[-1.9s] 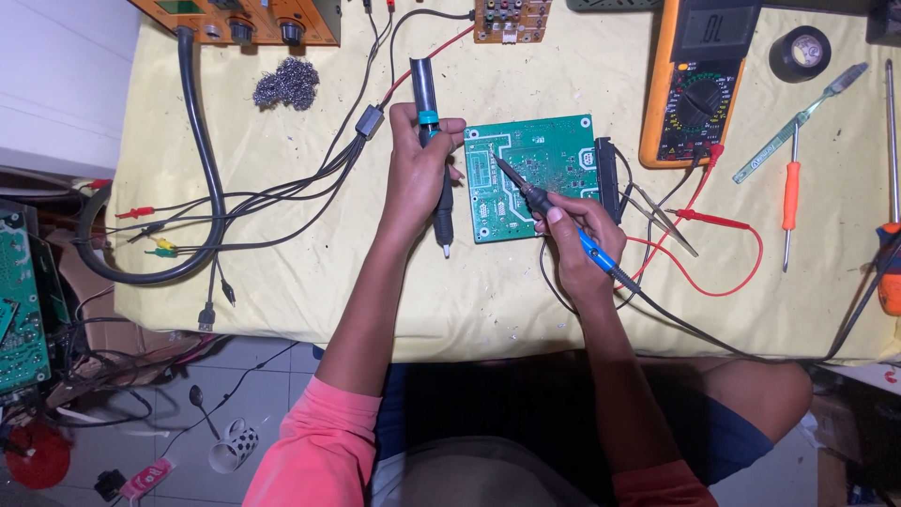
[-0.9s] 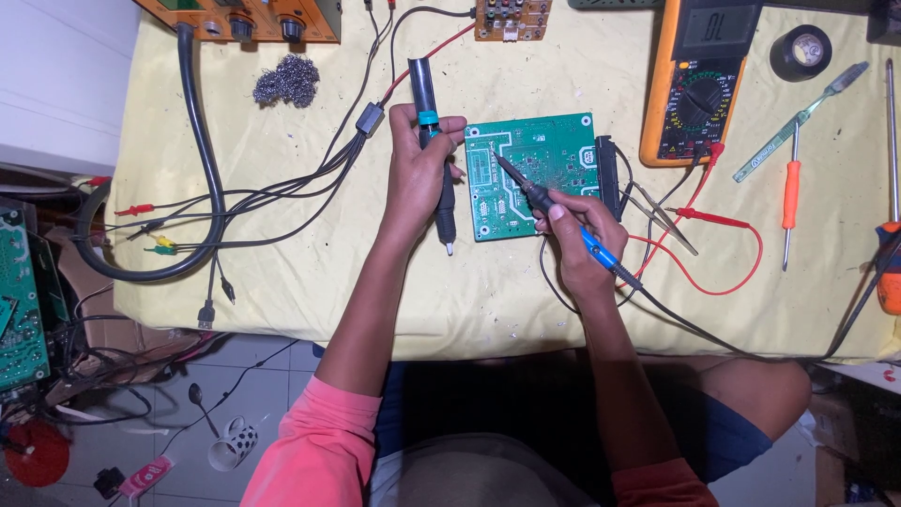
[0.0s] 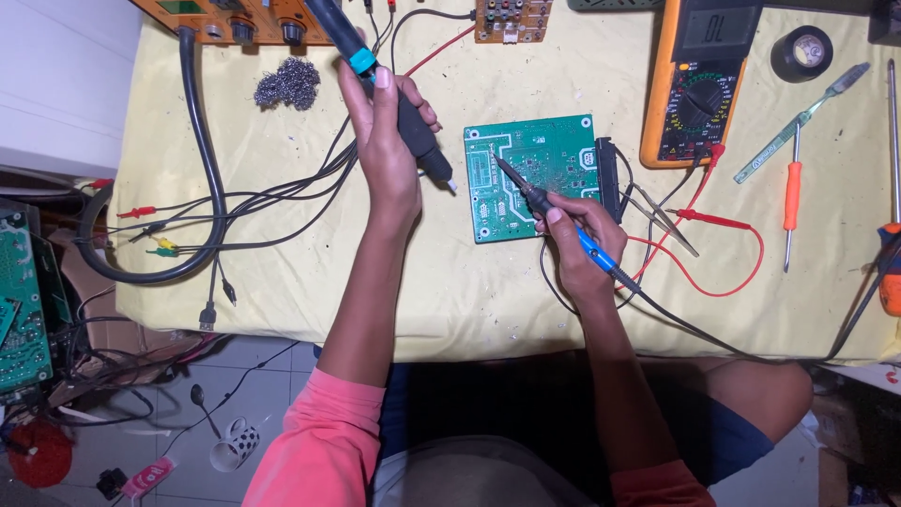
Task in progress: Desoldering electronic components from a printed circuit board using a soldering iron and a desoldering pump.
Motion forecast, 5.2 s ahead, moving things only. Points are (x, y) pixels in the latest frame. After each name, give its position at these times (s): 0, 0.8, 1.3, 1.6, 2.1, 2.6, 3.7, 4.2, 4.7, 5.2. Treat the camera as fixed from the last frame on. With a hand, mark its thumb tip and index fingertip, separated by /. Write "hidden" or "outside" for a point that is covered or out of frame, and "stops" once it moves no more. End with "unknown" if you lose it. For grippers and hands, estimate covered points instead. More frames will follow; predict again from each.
black and teal desoldering pump: (387, 92) (423, 89) (419, 89) (425, 90) (464, 81) (392, 101) (392, 118) (441, 145) (437, 144) (419, 129)
left hand: (381, 80)/(361, 41) (421, 80)/(423, 52) (419, 78)/(421, 51) (427, 78)/(428, 50) (479, 85)/(478, 57) (364, 83)/(402, 69) (372, 93)/(416, 108) (467, 144)/(465, 146) (463, 149)/(466, 145) (445, 125)/(431, 109)

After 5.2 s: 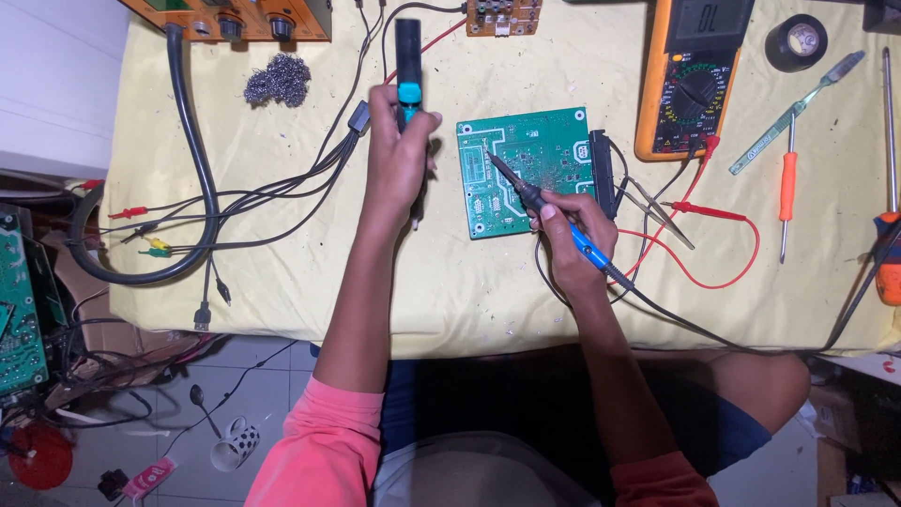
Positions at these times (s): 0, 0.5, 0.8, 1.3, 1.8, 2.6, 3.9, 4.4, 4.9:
black and teal desoldering pump: (411, 124) (413, 80) (421, 81) (425, 81) (470, 87) (367, 130) (436, 162) stops
left hand: (438, 119)/(423, 103) (409, 67)/(415, 30) (424, 69)/(426, 35) (431, 71)/(431, 37) (491, 95)/(487, 61) (287, 94)/(379, 134) (458, 166)/(466, 168) stops
right hand: (546, 208)/(543, 198) (545, 213)/(544, 202) (546, 213)/(544, 201) (545, 214)/(543, 203) (547, 215)/(544, 203) (570, 211)/(573, 194) (553, 208)/(546, 199) stops

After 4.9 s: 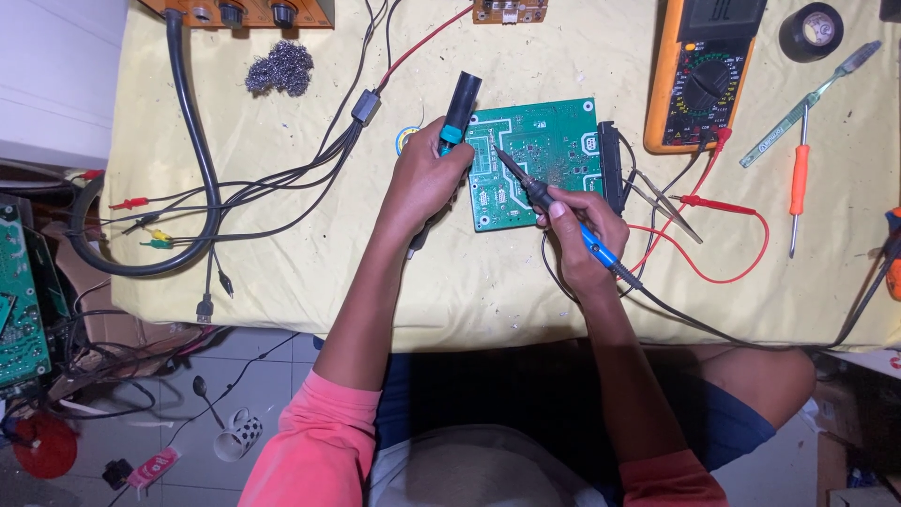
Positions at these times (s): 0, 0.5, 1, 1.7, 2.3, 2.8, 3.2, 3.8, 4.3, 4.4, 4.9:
black and teal desoldering pump: (441, 155) (412, 99) (427, 70) (439, 69) (471, 73) (389, 85) (381, 113) (386, 120) (412, 99) (412, 99) (407, 106)
blue-handled soldering iron: (569, 220) (571, 220) (571, 221) (569, 222) (571, 221) (593, 218) (579, 223) stops
left hand: (461, 158)/(470, 155) (427, 95)/(406, 58) (434, 58)/(422, 21) (448, 60)/(436, 20) (486, 73)/(478, 34) (346, 61)/(410, 63) (307, 82)/(380, 140) (363, 104)/(403, 105) (396, 90)/(434, 84) (397, 90)/(434, 84) (391, 98)/(428, 90)
right hand: (554, 202)/(549, 190) (557, 207)/(553, 193) (557, 209)/(551, 195) (557, 209)/(550, 197) (557, 209)/(551, 197) (590, 208)/(588, 188) (572, 210)/(566, 195) (566, 209)/(560, 197) stops

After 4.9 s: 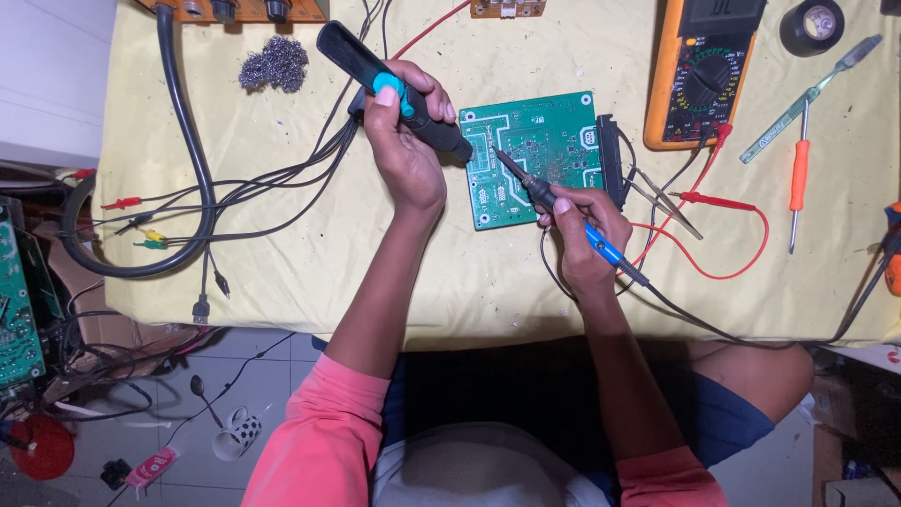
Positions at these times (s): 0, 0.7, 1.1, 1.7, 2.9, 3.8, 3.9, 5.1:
black and teal desoldering pump: (401, 101) (396, 103) (392, 90) (395, 80) (463, 78) (392, 115) (412, 114) (437, 143)
left hand: (385, 94)/(423, 85) (375, 96)/(411, 85) (392, 82)/(396, 50) (398, 77)/(370, 35) (476, 85)/(464, 43) (373, 89)/(416, 92) (420, 85)/(443, 95) (462, 139)/(461, 142)

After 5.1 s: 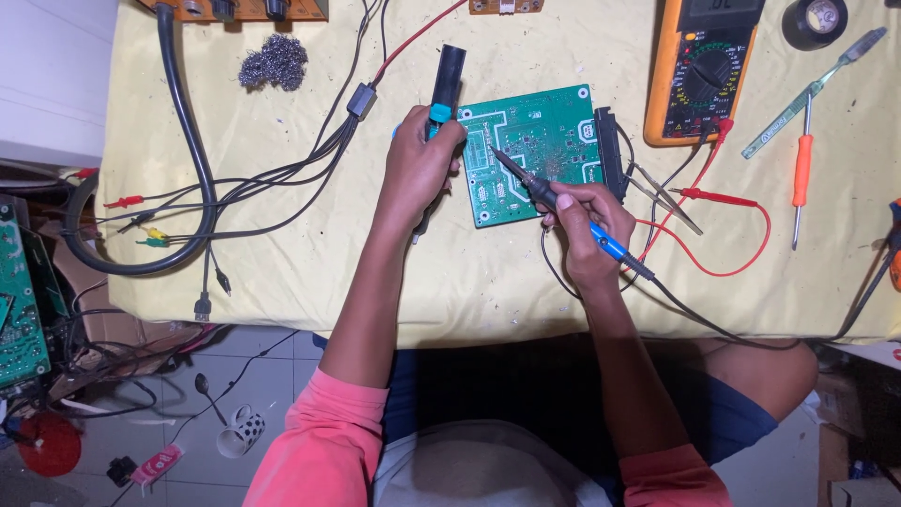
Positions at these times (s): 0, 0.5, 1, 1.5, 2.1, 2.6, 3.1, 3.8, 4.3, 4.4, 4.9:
black and teal desoldering pump: (436, 138) (435, 138) (434, 139) (434, 139) (433, 141) (432, 140) (402, 98) (417, 65) (427, 71) (428, 71) (476, 58)
left hand: (461, 134)/(461, 137) (461, 134)/(460, 137) (460, 136)/(460, 139) (459, 133)/(459, 137) (459, 133)/(460, 135) (460, 130)/(459, 132) (417, 91)/(397, 60) (421, 65)/(409, 17) (437, 65)/(426, 21) (438, 65)/(427, 22) (492, 70)/(490, 30)
right hand: (562, 194)/(551, 188) (565, 192)/(553, 186) (562, 194)/(552, 188) (556, 198)/(550, 190) (546, 210)/(545, 199) (551, 207)/(546, 197) stops

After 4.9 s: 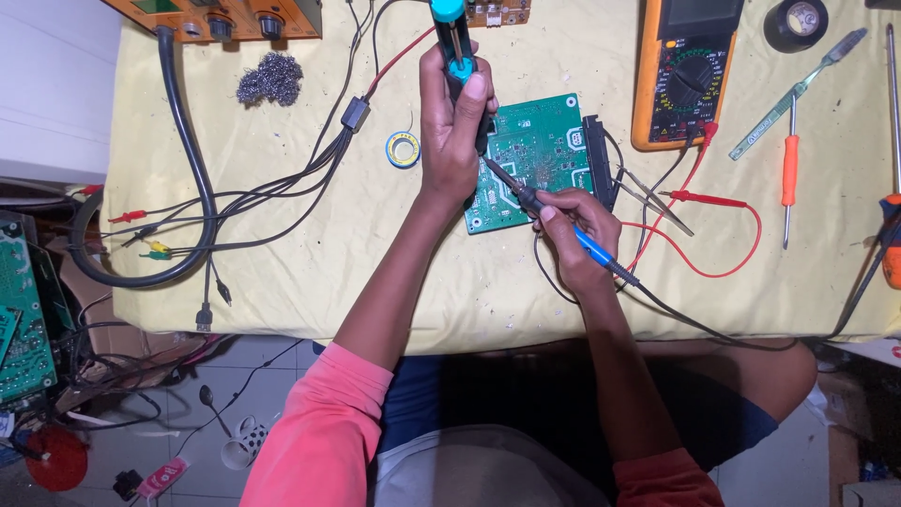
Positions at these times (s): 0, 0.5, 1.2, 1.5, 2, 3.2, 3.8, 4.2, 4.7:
black and teal desoldering pump: (460, 70) (356, 126) (357, 122) (383, 125) (371, 119) (419, 146) stops
left hand: (476, 82)/(473, 44) (269, 120)/(387, 147) (264, 104)/(374, 139) (296, 103)/(403, 157) (340, 100)/(384, 111) (440, 131)/(442, 131) stops

